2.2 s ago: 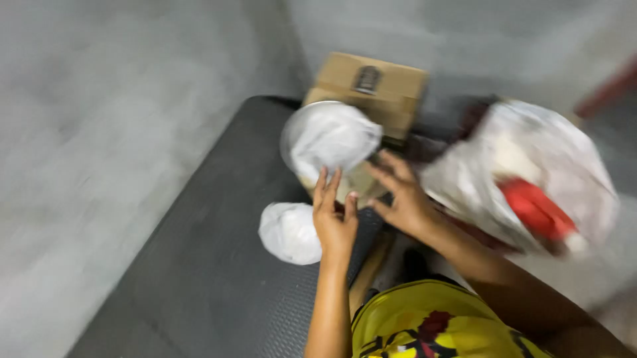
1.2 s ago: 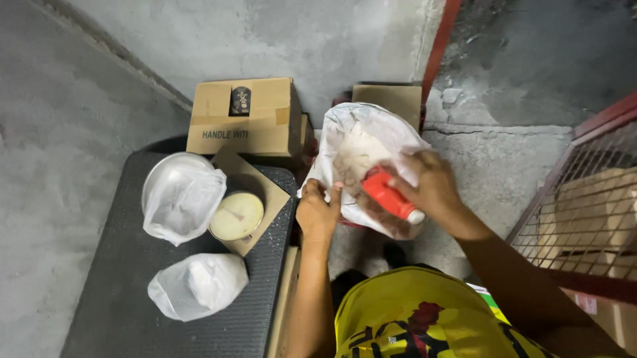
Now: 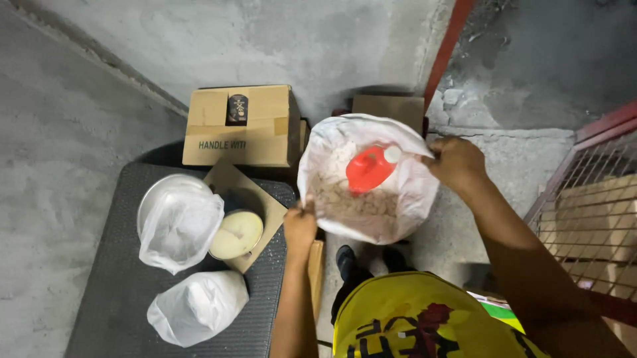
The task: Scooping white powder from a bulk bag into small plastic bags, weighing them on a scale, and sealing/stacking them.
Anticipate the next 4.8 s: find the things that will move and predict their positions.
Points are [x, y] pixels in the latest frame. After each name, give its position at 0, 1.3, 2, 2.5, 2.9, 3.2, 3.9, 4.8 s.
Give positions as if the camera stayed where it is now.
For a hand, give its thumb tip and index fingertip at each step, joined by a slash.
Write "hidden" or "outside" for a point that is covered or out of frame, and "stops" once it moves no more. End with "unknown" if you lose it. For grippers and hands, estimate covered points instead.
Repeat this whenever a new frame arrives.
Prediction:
red plastic scoop: [370, 168] [361, 197] [357, 180] [349, 186] [252, 219] [165, 242] [164, 248] [337, 172]
large white sack of powder: [368, 179] [374, 185] [369, 188] [353, 197] [345, 200] stops
left hand: [314, 197]/[318, 196] [321, 210]/[317, 220] [320, 212]/[315, 224] [287, 228]/[273, 222] [158, 274]/[133, 269] [165, 265]/[138, 252] [152, 271]/[125, 257] [211, 238]/[178, 226]
right hand: [416, 158]/[428, 146] [366, 209]/[371, 195] [364, 192]/[370, 183] [364, 200]/[374, 183] [268, 226]/[275, 198] [172, 243]/[173, 223] [167, 249]/[163, 231] [360, 170]/[359, 176]

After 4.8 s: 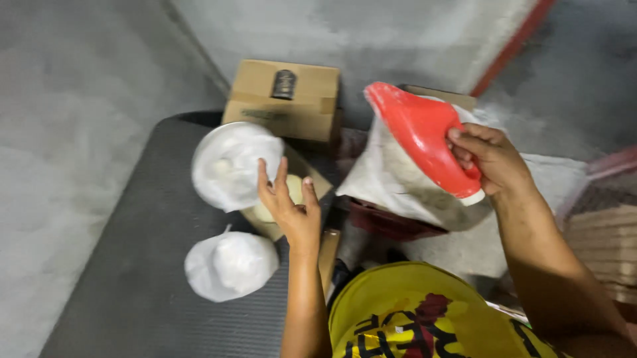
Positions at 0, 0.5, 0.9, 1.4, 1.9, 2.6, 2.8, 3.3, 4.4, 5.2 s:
red plastic scoop: [425, 137] [441, 179] [429, 155] [413, 160] [420, 159] [364, 160] [296, 170] [223, 175] [429, 177] [427, 199]
large white sack of powder: [418, 169] [437, 162] [433, 163] [435, 162] [435, 161] [414, 169] [414, 169] [414, 169] [427, 163] [430, 168]
left hand: [305, 179]/[281, 160] [395, 183]/[372, 159] [382, 179]/[372, 180] [388, 177]/[380, 182] [388, 175]/[377, 183] [255, 197]/[235, 184] [244, 202]/[217, 190] [237, 210]/[214, 196] [396, 189]/[382, 200] [389, 199]/[385, 201]
right hand: [454, 135]/[451, 141] [452, 191]/[460, 182] [435, 166]/[443, 157] [421, 168]/[427, 162] [429, 169]/[435, 161] [388, 166]/[393, 150] [317, 176]/[320, 157] [241, 179]/[244, 177] [436, 188]/[444, 181] [441, 194]/[439, 192]

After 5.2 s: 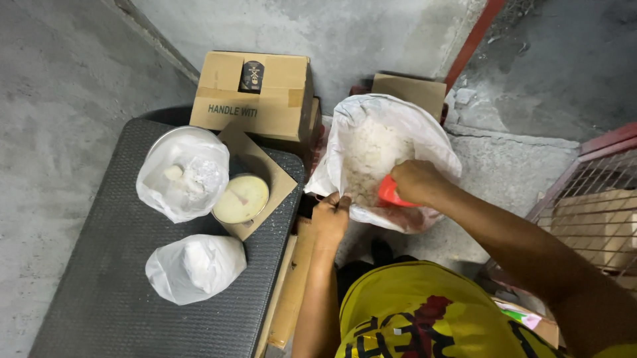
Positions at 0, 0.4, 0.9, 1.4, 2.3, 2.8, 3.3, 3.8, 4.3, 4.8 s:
red plastic scoop: [393, 191] [395, 184] [383, 173] [372, 168] [354, 161] [184, 182] [172, 170] [289, 151] [414, 208] [424, 175]
large white sack of powder: [388, 161] [388, 160] [392, 162] [395, 163] [373, 171] [352, 166] [352, 166] [352, 166] [383, 158] [393, 159]
left hand: [347, 195]/[346, 196] [346, 194]/[344, 200] [348, 195]/[341, 198] [350, 195]/[342, 198] [297, 184]/[293, 185] [185, 214]/[159, 200] [175, 214]/[152, 201] [224, 190]/[202, 171] [364, 196]/[354, 173] [355, 190]/[342, 171]
right hand: [407, 186]/[406, 183] [405, 190]/[408, 182] [392, 183]/[393, 170] [379, 176]/[384, 165] [377, 176]/[386, 162] [199, 187]/[203, 173] [188, 175]/[194, 165] [306, 157]/[322, 156] [428, 214]/[434, 199] [438, 188]/[442, 174]

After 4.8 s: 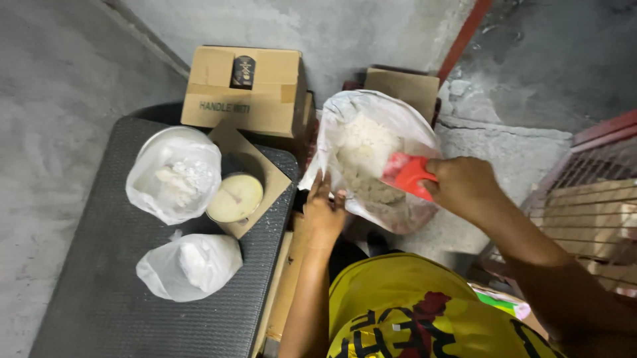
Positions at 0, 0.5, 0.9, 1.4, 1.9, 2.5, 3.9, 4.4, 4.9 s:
red plastic scoop: [410, 174] [378, 172] [374, 159] [358, 154] [370, 163] [319, 181] [259, 168] [407, 174] [399, 182]
left hand: [341, 192]/[328, 173] [339, 188]/[326, 167] [336, 188]/[326, 168] [335, 187]/[327, 169] [337, 189]/[323, 164] [261, 202]/[232, 183] [205, 237]/[170, 219] [353, 203]/[335, 179] [330, 161]/[309, 145]
right hand: [425, 187]/[428, 173] [387, 182]/[395, 176] [381, 169]/[389, 162] [365, 165]/[375, 159] [383, 176]/[392, 168] [348, 194]/[355, 177] [282, 178]/[293, 174] [418, 188]/[428, 176] [409, 193]/[416, 181]

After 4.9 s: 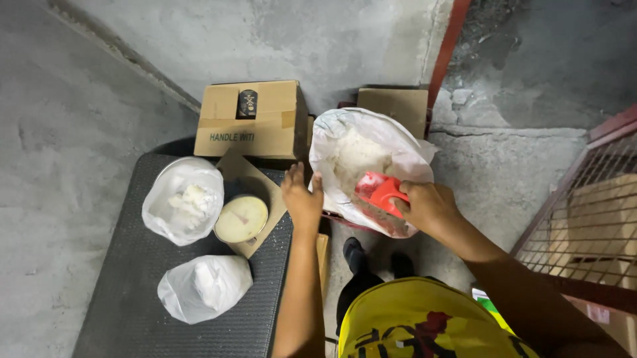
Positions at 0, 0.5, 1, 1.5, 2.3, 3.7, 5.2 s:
red plastic scoop: [383, 193] [403, 197] [385, 195] [365, 181] [371, 183] [159, 221] [376, 200]
large white sack of powder: [370, 169] [384, 184] [375, 174] [376, 180] [371, 181] [304, 206] [365, 181]
left hand: [319, 176]/[298, 162] [329, 193]/[330, 189] [330, 185]/[311, 184] [326, 200]/[320, 205] [331, 197]/[324, 206] [195, 242]/[169, 231] [325, 204]/[318, 208]
right hand: [393, 203]/[400, 192] [410, 213]/[422, 209] [391, 205]/[400, 198] [374, 190]/[382, 183] [382, 193]/[392, 189] [170, 218]/[174, 215] [383, 208]/[392, 200]

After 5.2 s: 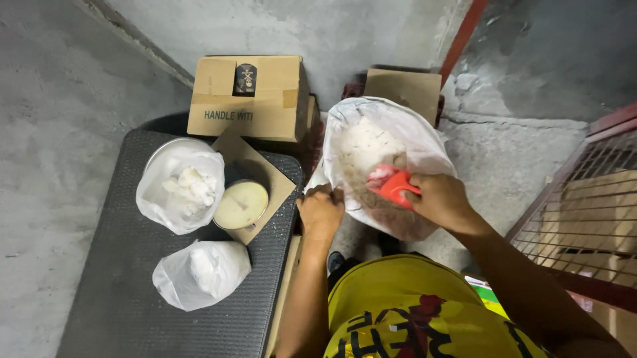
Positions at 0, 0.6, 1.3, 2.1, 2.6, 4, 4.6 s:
red plastic scoop: [394, 186] [379, 174] [376, 168] [372, 161] [368, 157] [161, 201] [160, 211]
large white sack of powder: [386, 166] [393, 169] [391, 168] [390, 170] [382, 172] [326, 193] [326, 193]
left hand: [340, 188]/[331, 191] [338, 191]/[333, 194] [339, 193]/[333, 194] [340, 189]/[334, 189] [341, 189]/[334, 190] [184, 228]/[158, 220] [178, 226]/[159, 214]
right hand: [402, 195]/[412, 187] [385, 179]/[390, 168] [383, 164]/[382, 160] [380, 170]/[385, 158] [376, 167]/[383, 158] [173, 200]/[174, 187] [169, 202]/[169, 198]

